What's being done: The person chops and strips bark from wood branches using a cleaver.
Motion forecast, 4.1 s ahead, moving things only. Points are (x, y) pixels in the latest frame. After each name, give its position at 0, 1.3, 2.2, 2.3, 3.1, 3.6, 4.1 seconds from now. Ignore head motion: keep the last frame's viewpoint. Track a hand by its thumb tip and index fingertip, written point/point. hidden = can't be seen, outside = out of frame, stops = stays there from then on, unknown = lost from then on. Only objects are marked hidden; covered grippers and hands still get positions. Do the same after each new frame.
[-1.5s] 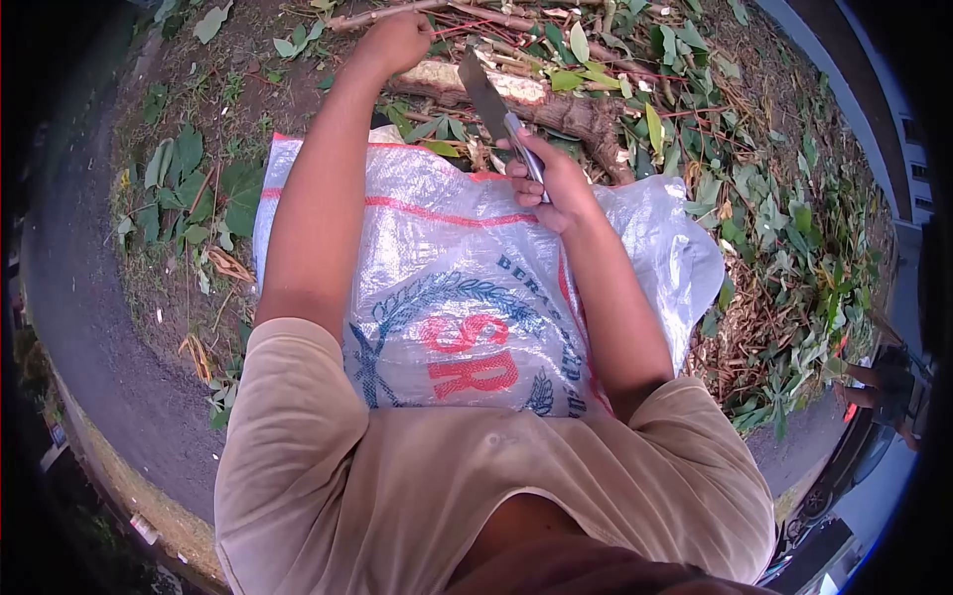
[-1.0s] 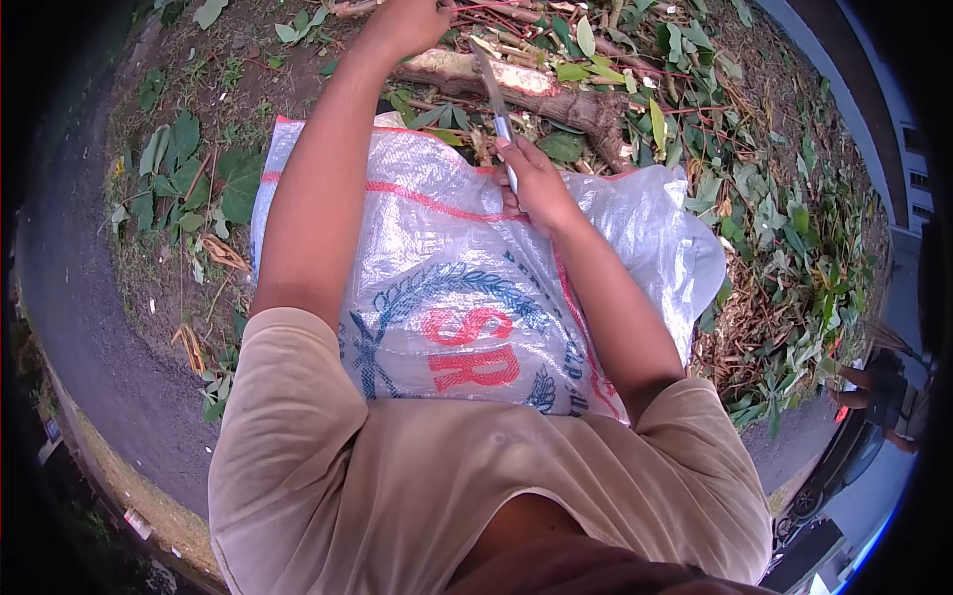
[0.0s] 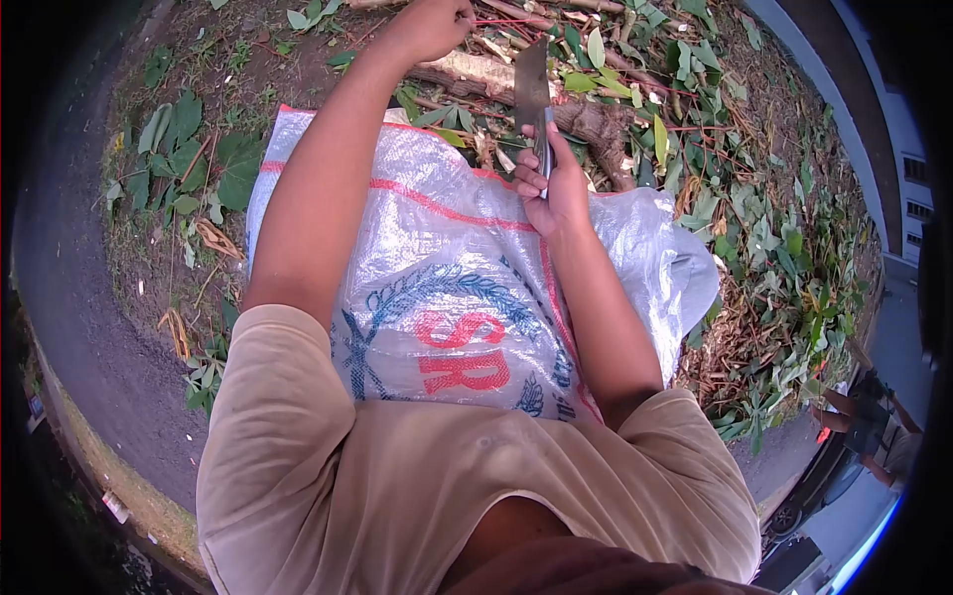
steel cleaver with silver handle: (536, 107) (583, 87) (567, 101) (569, 100) (565, 98) (570, 87) (562, 82)
thin red stalk with dark leaves: (484, 22) (462, 50) (486, 54) (484, 52) (481, 45) stops
left hand: (465, 24)/(465, 18) (507, 81)/(507, 74) (519, 87)/(516, 75) (514, 85)/(509, 69) (502, 78)/(505, 73) (509, 78)/(510, 72) (502, 74)/(508, 70)
right hand: (549, 127)/(524, 131) (577, 110)/(551, 113) (569, 117)/(541, 128) (568, 117)/(542, 129) (559, 115)/(535, 127) (557, 115)/(540, 121) (555, 114)/(538, 119)

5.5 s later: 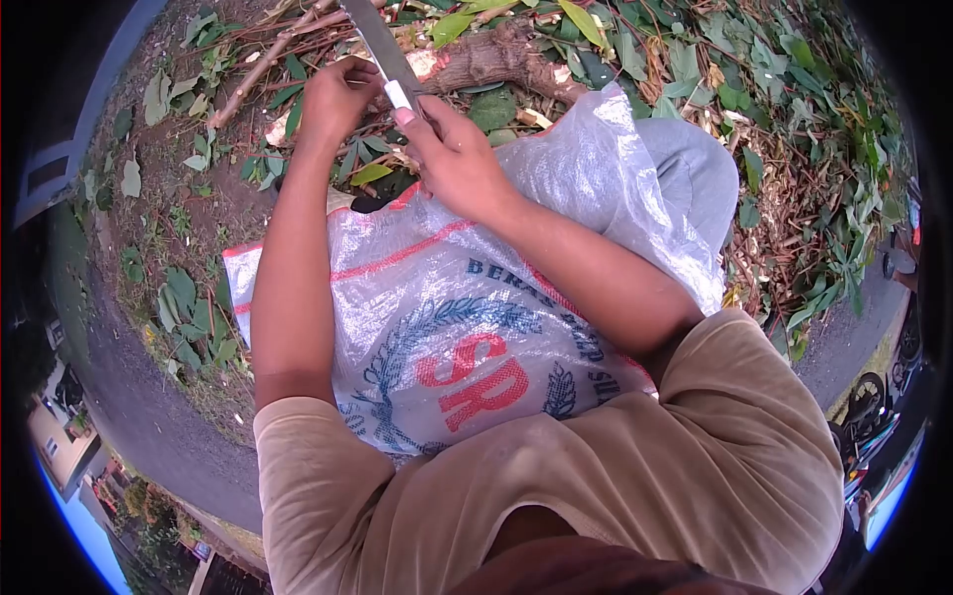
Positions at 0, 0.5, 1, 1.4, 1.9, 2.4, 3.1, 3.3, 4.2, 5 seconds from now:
steel cleaver with silver handle: (393, 74) (395, 74) (402, 72) (410, 75) (406, 80) (390, 85) (393, 90) (404, 84) (401, 87) (412, 69)
left hand: (375, 85)/(371, 74) (377, 85)/(375, 71) (389, 81)/(386, 69) (398, 77)/(393, 63) (395, 78)/(390, 65) (374, 77)/(372, 62) (326, 47)/(321, 41) (291, 41)/(282, 37) (212, 78)/(211, 71) (304, 108)/(290, 98)
right hand: (405, 116)/(403, 129) (404, 122)/(401, 128) (412, 115)/(408, 130) (422, 105)/(410, 127) (417, 110)/(404, 127) (404, 123)/(405, 139) (404, 124)/(405, 139) (409, 116)/(402, 131) stops

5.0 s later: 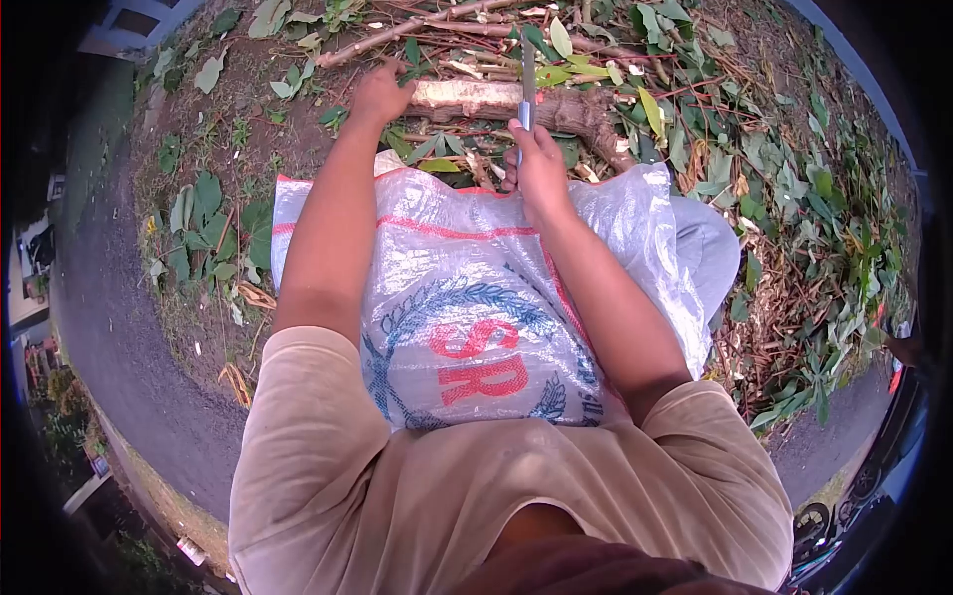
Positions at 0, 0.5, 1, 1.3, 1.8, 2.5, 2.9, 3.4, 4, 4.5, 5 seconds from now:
steel cleaver with silver handle: (527, 92) (537, 92) (547, 80) (545, 77) (532, 97) (511, 106) (540, 81) (541, 76) (524, 87) stops
green cassava leaf sprig: (411, 62) (416, 53) (434, 101) (436, 110) (436, 120) (428, 122) (441, 117) stops
left hand: (410, 87)/(401, 73) (429, 73)/(411, 69) (452, 90)/(441, 80) (447, 93)/(438, 84) (449, 102)/(443, 92) (432, 85)/(414, 86) (438, 85)/(425, 86) (443, 87)/(428, 85) (453, 90)/(436, 84) (459, 95)/(448, 88) (466, 94)/(456, 84)
right hand: (513, 123)/(513, 136) (519, 121)/(517, 133) (531, 113)/(521, 124) (540, 111)/(520, 117) (538, 118)/(515, 127) (515, 136)/(494, 143) (531, 117)/(507, 119) (542, 111)/(514, 117) (518, 117)/(502, 124) (512, 121)/(506, 122) (512, 129)/(503, 137)

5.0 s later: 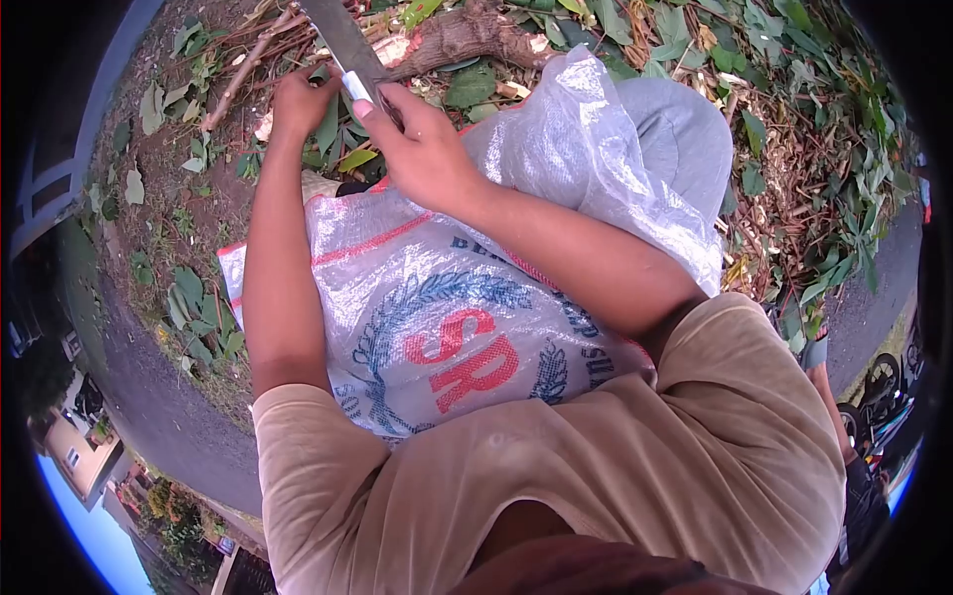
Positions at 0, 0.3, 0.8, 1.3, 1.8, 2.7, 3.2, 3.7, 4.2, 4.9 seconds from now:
steel cleaver with silver handle: (356, 62) (382, 64) (374, 67) (357, 64) (339, 58) (375, 51) (373, 64) (361, 80) (377, 68) (339, 80)
green cassava leaf sprig: (329, 119) (334, 115) (338, 117) (340, 124) (341, 139) (340, 82) (341, 102) (337, 127) (351, 94) (333, 124)
left hand: (339, 80)/(328, 73) (350, 77)/(341, 70) (348, 76)/(342, 68) (348, 75)/(339, 67) (362, 71)/(351, 66) (351, 78)/(337, 58) (345, 71)/(326, 56) (343, 71)/(327, 57) (352, 72)/(331, 57) (338, 76)/(312, 59)
right hand: (367, 110)/(374, 116) (381, 104)/(385, 116) (380, 105)/(386, 114) (361, 113)/(367, 115) (354, 112)/(357, 106) (379, 95)/(380, 103) (370, 110)/(379, 111) (369, 125)/(380, 127) (377, 103)/(373, 119) (355, 127)/(360, 121)

